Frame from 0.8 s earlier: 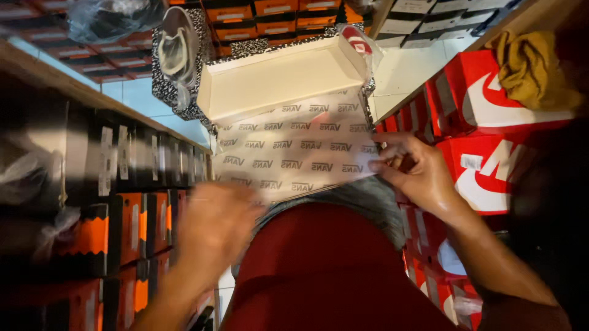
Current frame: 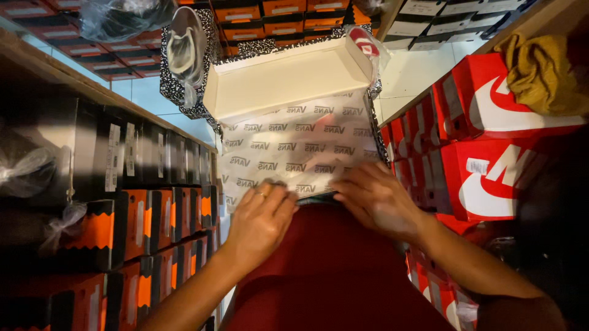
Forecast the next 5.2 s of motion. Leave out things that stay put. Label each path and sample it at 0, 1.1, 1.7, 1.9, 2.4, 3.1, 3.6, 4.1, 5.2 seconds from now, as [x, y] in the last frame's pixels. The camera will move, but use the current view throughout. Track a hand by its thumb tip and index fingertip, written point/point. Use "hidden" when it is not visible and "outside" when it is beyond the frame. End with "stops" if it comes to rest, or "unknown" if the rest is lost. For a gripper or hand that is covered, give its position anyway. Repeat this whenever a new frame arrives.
Vans-printed tissue paper: [296, 150] [300, 153] [298, 150] [299, 149] [299, 149] [298, 150] [300, 144] [298, 146] [310, 145]
left hand: [299, 208]/[295, 203] [255, 213]/[250, 204] [258, 213]/[249, 207] [269, 213]/[255, 196] [302, 162]/[274, 126] [271, 149]/[236, 121] [300, 179]/[261, 129] [297, 180]/[259, 134] [218, 126]/[212, 111]
right hand: [338, 202]/[337, 194] [347, 198]/[364, 197] [358, 199]/[369, 187] [363, 194]/[369, 177] [302, 166]/[320, 115] [310, 161]/[344, 111] [325, 155]/[350, 104] [304, 168]/[330, 115] [357, 128]/[387, 79]

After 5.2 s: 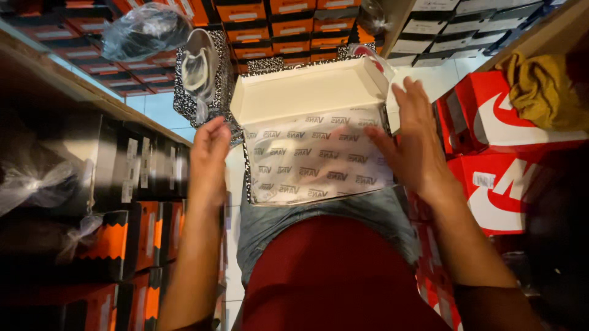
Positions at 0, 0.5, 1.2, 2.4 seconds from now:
left hand: [229, 137]/[224, 123] [330, 182]/[328, 145] [199, 98]/[211, 98] [204, 139]/[225, 112]
right hand: [363, 139]/[392, 93] [338, 179]/[356, 133] [414, 55]/[378, 70] [436, 93]/[410, 106]

